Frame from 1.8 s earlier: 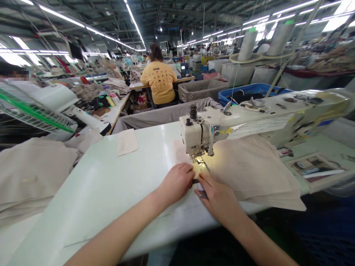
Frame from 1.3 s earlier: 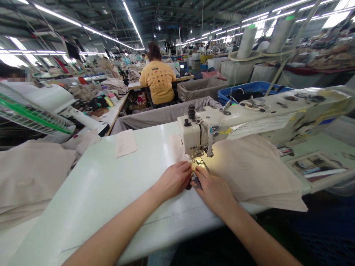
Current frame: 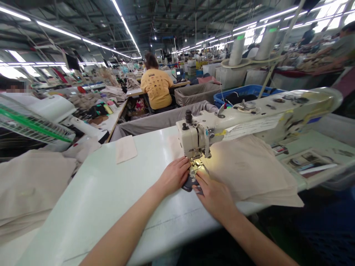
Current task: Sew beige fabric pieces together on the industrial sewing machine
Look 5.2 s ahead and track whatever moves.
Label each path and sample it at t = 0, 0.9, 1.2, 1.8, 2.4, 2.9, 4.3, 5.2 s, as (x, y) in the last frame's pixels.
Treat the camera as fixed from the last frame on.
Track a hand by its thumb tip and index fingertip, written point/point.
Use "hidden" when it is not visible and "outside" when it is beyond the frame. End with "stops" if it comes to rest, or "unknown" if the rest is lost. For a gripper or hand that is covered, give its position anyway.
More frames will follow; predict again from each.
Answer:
beige fabric piece: (179, 151) (175, 200) (176, 198) (176, 194) (175, 189) (170, 175) (168, 168) (171, 203)
small dark thread snips: (199, 189) (204, 190) (203, 192) (201, 193) (207, 199) (199, 184) (201, 194) (212, 196)
left hand: (188, 171)/(193, 165) (185, 176)/(189, 175) (190, 178)/(197, 171) (190, 176)/(196, 170) (198, 195)/(203, 186) (191, 181)/(196, 176) (187, 170)/(194, 166) (167, 179)/(171, 177)
right hand: (198, 187)/(195, 178) (200, 186)/(196, 180) (201, 190)/(198, 188) (200, 190)/(196, 186) (204, 196)/(199, 184) (197, 185)/(194, 177) (200, 190)/(195, 181) (213, 194)/(203, 186)

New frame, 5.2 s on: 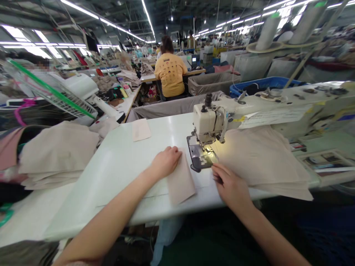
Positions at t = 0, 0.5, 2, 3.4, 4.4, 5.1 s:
beige fabric piece: (180, 179) (187, 167) (182, 162) (180, 146) (175, 152) (206, 186)
small dark thread snips: (218, 178) (214, 184) (211, 175) hidden (206, 174) (210, 174)
left hand: (178, 158)/(181, 157) (169, 161)/(166, 161) (203, 165)/(206, 155) (201, 156)/(203, 157) (198, 153)/(200, 147) (199, 161)/(203, 156)
right hand: (220, 176)/(210, 169) (220, 184)/(205, 176) (217, 175)/(206, 172) (209, 161)/(203, 158) (210, 173)/(202, 164) (209, 173)/(206, 169)

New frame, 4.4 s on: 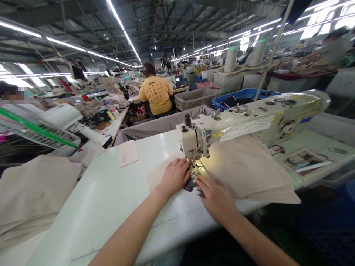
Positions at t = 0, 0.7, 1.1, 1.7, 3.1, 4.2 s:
beige fabric piece: (165, 173) (201, 207) (200, 207) (198, 196) (191, 174) hidden
small dark thread snips: (200, 192) (204, 191) (203, 191) (203, 193) (213, 200) (236, 188)
left hand: (190, 170)/(190, 164) (191, 179)/(195, 173) (191, 179)/(195, 173) (195, 191)/(200, 184) (195, 185)/(197, 176) (176, 175)/(177, 168)
right hand: (204, 190)/(195, 182) (202, 190)/(199, 187) (202, 190)/(199, 185) (205, 193)/(199, 185) (210, 194)/(207, 195) (234, 185)/(228, 182)

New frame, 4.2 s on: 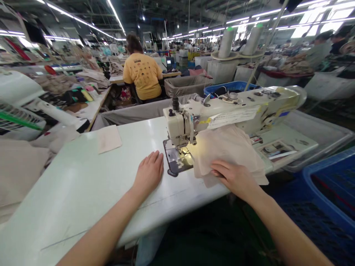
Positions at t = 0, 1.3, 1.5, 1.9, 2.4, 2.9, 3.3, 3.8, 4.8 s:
beige fabric piece: (221, 151) (166, 175) (168, 177) (167, 182) (169, 185) (170, 185) (170, 185) (167, 183) (167, 184)
small dark thread snips: (217, 174) (200, 179) (196, 180) (199, 181) (198, 184) (200, 185) (199, 185) (201, 181) (199, 179)
left hand: (161, 162)/(163, 156) (147, 180)/(150, 183) (147, 182)/(148, 191) (141, 189)/(134, 172) (144, 191)/(150, 185) (144, 189)/(150, 185) (144, 189)/(151, 184) (145, 185)/(150, 184) (146, 187)/(149, 184)
right hand: (216, 171)/(211, 168) (187, 175)/(197, 172) (185, 179)/(188, 179) (187, 179)/(186, 178) (186, 181)/(186, 180) (188, 184)/(187, 181) (187, 183)/(186, 182) (191, 176)/(189, 178) (191, 176)/(189, 178)

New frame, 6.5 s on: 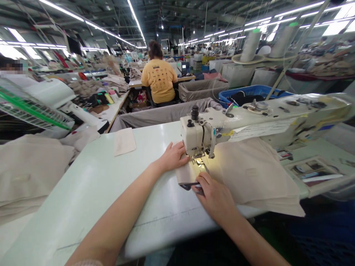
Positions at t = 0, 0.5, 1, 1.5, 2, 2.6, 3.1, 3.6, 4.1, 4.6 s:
beige fabric piece: (190, 163) (188, 164) (182, 149) (180, 148) (171, 182) (170, 178) (167, 163) (167, 163) (165, 165) (170, 200)
small dark thread snips: (198, 190) (200, 193) (195, 176) (198, 188) (204, 194) (200, 186) (196, 175) (198, 187) (199, 186) (207, 193)
left hand: (188, 157)/(190, 154) (193, 185)/(198, 184) (190, 170)/(194, 170) (188, 170)/(194, 163) (197, 195)/(197, 190) (195, 190)/(198, 184) (189, 169)/(193, 167) (189, 169)/(194, 164) (188, 172)/(193, 165) (171, 176)/(176, 175)
right hand: (197, 186)/(196, 186) (199, 190)/(195, 181) (194, 177)/(192, 171) (198, 186)/(194, 177) (203, 190)/(198, 181) (202, 186)/(198, 181) (196, 176)/(196, 173) (197, 186)/(194, 178) (200, 185)/(196, 179) (211, 194)/(201, 180)

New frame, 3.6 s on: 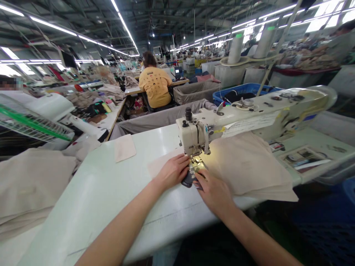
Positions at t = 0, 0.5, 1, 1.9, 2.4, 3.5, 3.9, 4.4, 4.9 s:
beige fabric piece: (167, 163) (165, 166) (172, 198) (171, 185) (171, 177) (169, 166) (168, 160) (168, 160) (163, 168)
small dark thread snips: (198, 184) (200, 183) (207, 188) (206, 197) (202, 187) (199, 182) (199, 182) (201, 191) (199, 191)
left hand: (188, 168)/(193, 162) (187, 170)/(192, 164) (172, 176)/(176, 174) (195, 182)/(198, 174) (194, 175)/(195, 167) (193, 176)/(195, 177) (191, 166)/(193, 166) (188, 168)/(192, 161) (188, 167)/(190, 159)
right hand: (198, 183)/(194, 176) (200, 181)/(196, 177) (211, 189)/(200, 177) (212, 195)/(199, 188) (208, 185)/(197, 182) (203, 179)/(194, 174) (204, 181)/(194, 176) (205, 189)/(195, 181) (205, 190)/(194, 181)

